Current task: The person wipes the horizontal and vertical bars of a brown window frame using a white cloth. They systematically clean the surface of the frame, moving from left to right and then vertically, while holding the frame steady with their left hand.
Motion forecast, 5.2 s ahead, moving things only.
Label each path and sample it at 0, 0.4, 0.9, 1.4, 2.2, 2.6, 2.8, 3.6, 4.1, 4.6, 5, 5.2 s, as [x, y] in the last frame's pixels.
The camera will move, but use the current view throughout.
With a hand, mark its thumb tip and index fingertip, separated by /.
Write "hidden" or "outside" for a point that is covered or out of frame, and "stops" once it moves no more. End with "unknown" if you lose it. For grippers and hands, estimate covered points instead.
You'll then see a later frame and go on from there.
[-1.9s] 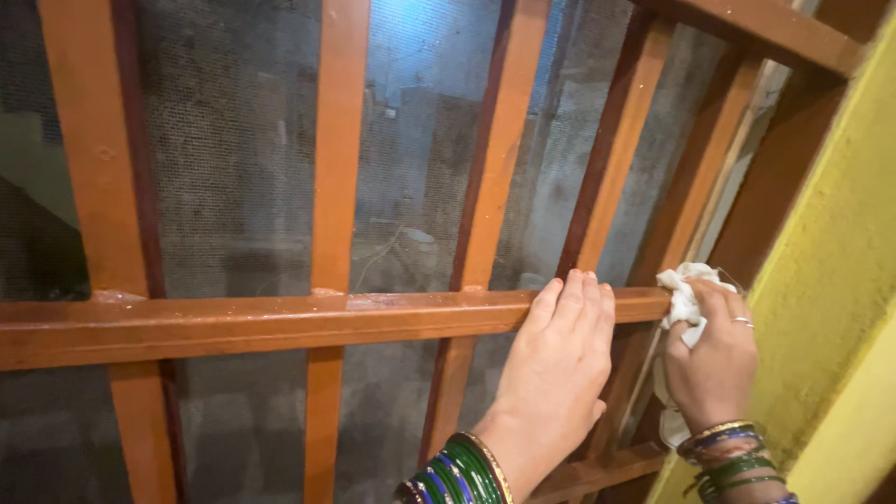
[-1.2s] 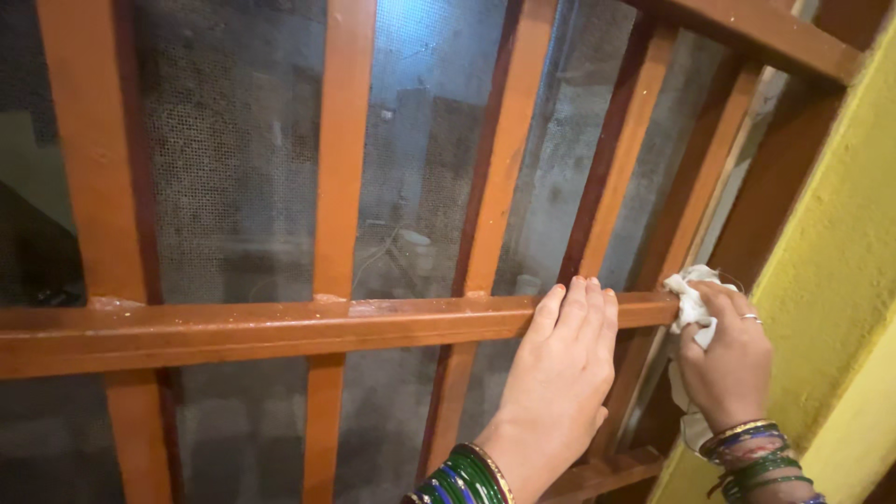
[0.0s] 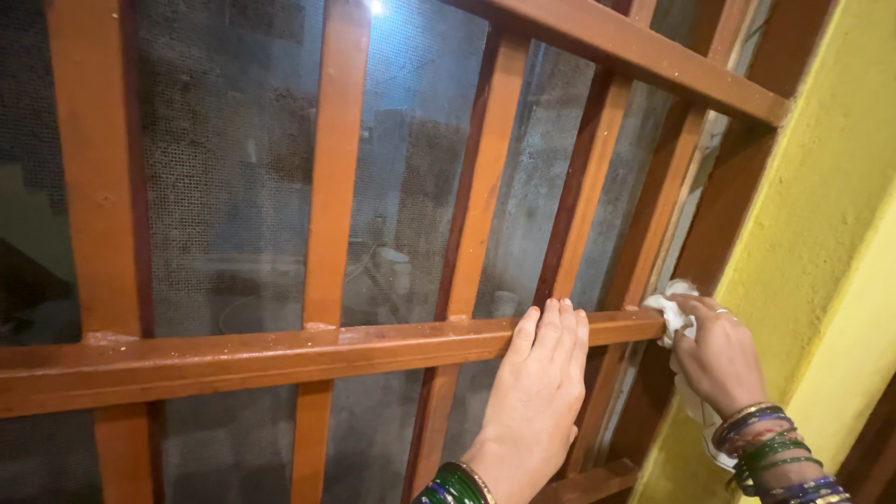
white cloth: [675, 311] [662, 312] [668, 316] [660, 326] [640, 291] [646, 295] [648, 296] [650, 302] [611, 305] [587, 310] [571, 312] [570, 303]
left hand: [567, 419]/[576, 311] [569, 423]/[575, 309] [573, 422]/[578, 308] [570, 425]/[577, 311] [578, 431]/[587, 316] [597, 432]/[596, 316] [602, 423]/[600, 316] [604, 438]/[598, 326] [566, 441]/[552, 326] [555, 432]/[530, 334] [554, 398]/[540, 296] [541, 385]/[528, 286]
right hand: [687, 331]/[676, 300] [682, 325]/[669, 300] [674, 329]/[668, 299] [665, 340]/[671, 309] [641, 308]/[636, 287] [650, 309]/[643, 289] [652, 308]/[646, 288] [655, 315]/[648, 297] [606, 315]/[617, 303] [576, 321]/[594, 291] [562, 325]/[571, 305] [565, 307]/[575, 289]

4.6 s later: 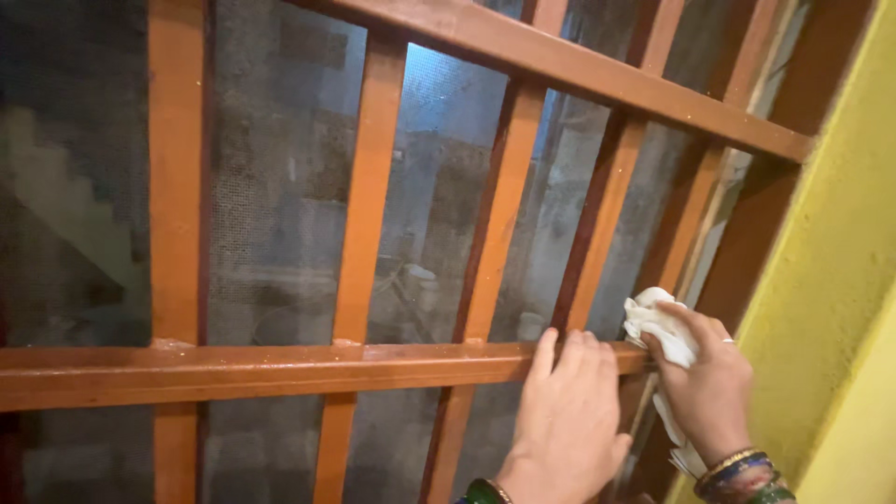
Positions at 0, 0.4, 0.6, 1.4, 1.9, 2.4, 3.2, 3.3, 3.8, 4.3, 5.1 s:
white cloth: [657, 323] [640, 324] [640, 314] [643, 230] [635, 271] [643, 227] [646, 234] [655, 212] [630, 321] [666, 318] [704, 244]
left hand: [626, 441]/[601, 341] [627, 404]/[615, 302] [614, 391]/[602, 293] [614, 365]/[592, 264] [619, 375]/[591, 262] [619, 374]/[591, 262] [623, 375]/[593, 261] [624, 375]/[594, 262] [629, 374]/[599, 259] [616, 398]/[608, 278] [623, 401]/[604, 282]
right hand: [644, 334]/[664, 305] [630, 337]/[639, 317] [635, 319]/[645, 301] [635, 243]/[647, 222] [631, 284]/[642, 265] [632, 238]/[645, 222] [639, 245]/[653, 228] [646, 222]/[660, 206] [622, 351]/[620, 306] [673, 345]/[671, 313] [710, 279]/[692, 252]

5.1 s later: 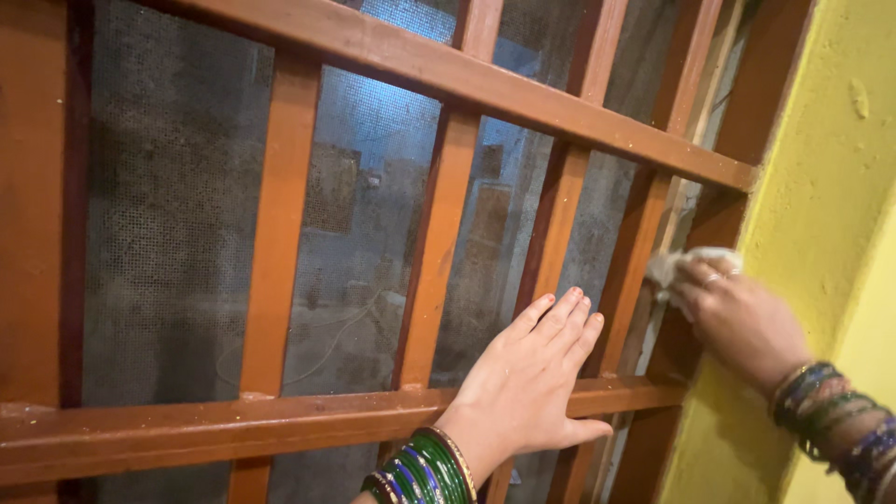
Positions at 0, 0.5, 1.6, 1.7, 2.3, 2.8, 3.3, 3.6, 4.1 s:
white cloth: [682, 272] [676, 274] [675, 289] [667, 313] [693, 226] [676, 288] [653, 344] [646, 349] [667, 367]
left hand: [611, 429]/[588, 309] [606, 426]/[582, 307] [609, 424]/[584, 305] [612, 423]/[583, 306] [615, 424]/[586, 307] [614, 425]/[587, 308] [619, 425]/[587, 308] [619, 420]/[589, 306] [632, 423]/[600, 306]
right hand: [689, 305]/[671, 279] [680, 311]/[664, 277] [679, 323]/[667, 291] [684, 350]/[657, 313] [708, 249]/[703, 224] [695, 320]/[671, 288] [678, 371]/[658, 343] [672, 363]/[656, 361] [648, 356]/[651, 349]

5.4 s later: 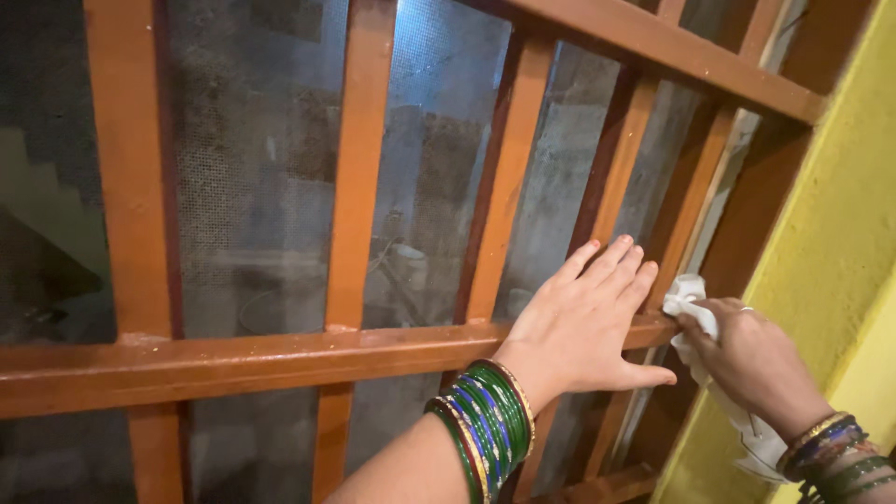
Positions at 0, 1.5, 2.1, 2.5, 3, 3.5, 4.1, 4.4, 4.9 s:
white cloth: [692, 314] [636, 326] [608, 322] [615, 315] [614, 313] [600, 309] [594, 318] [601, 319] [637, 214]
left hand: [670, 379]/[641, 261] [602, 392]/[590, 258] [597, 393]/[590, 263] [599, 398]/[590, 262] [599, 399]/[589, 265] [593, 395]/[588, 262] [563, 411]/[550, 271] stops
right hand: [686, 322]/[692, 307] [640, 369]/[616, 300] [597, 352]/[595, 313] [617, 327]/[616, 308] [618, 325]/[619, 314] [605, 332]/[604, 314] [602, 324]/[594, 309] [606, 324]/[597, 301] [640, 201]/[642, 184]

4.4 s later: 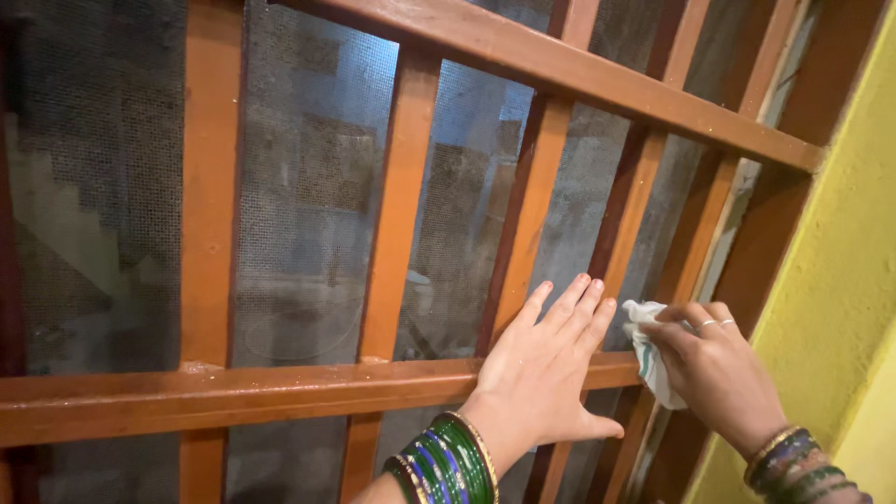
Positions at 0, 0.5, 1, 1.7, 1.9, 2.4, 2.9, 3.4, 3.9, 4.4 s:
white cloth: [650, 343] [687, 240] [677, 256] [690, 265] [706, 229] [676, 312] [687, 286] [676, 309] [637, 328] [667, 220]
left hand: [622, 435]/[605, 295] [623, 432]/[608, 300] [628, 427]/[612, 293] [628, 429]/[616, 293] [629, 425]/[616, 290] [630, 425]/[617, 290] [632, 424]/[617, 290] [670, 432]/[658, 284] [629, 406]/[609, 278] [632, 408]/[605, 276]
right hand: [655, 349]/[645, 325] [690, 227]/[692, 211] [680, 293]/[661, 255] [702, 264]/[703, 247] [720, 221]/[724, 208] [670, 328]/[677, 308] [692, 274]/[701, 257] [664, 318]/[672, 292] [619, 359]/[617, 332] [655, 222]/[658, 201]

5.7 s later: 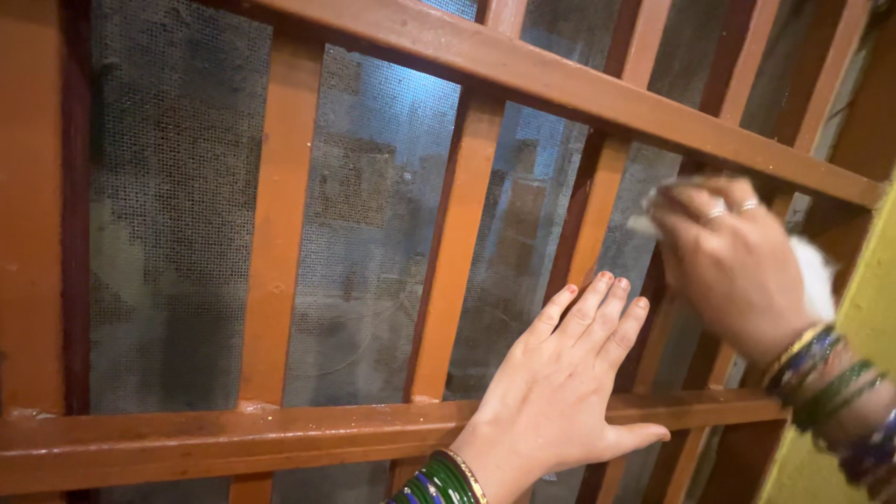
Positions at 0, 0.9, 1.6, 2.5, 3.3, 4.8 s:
white cloth: [700, 224] [679, 354] [666, 386] [695, 315] [690, 323] [673, 375]
left hand: [663, 435]/[633, 295] [675, 436]/[643, 298] [669, 430]/[634, 295] [682, 436]/[642, 297] [687, 412]/[643, 283] [694, 452]/[645, 309]
right hand: [666, 232]/[657, 208] [629, 406]/[619, 380] [665, 355]/[674, 338] [707, 259]/[697, 252] [659, 373]/[637, 319] [667, 402]/[673, 364]

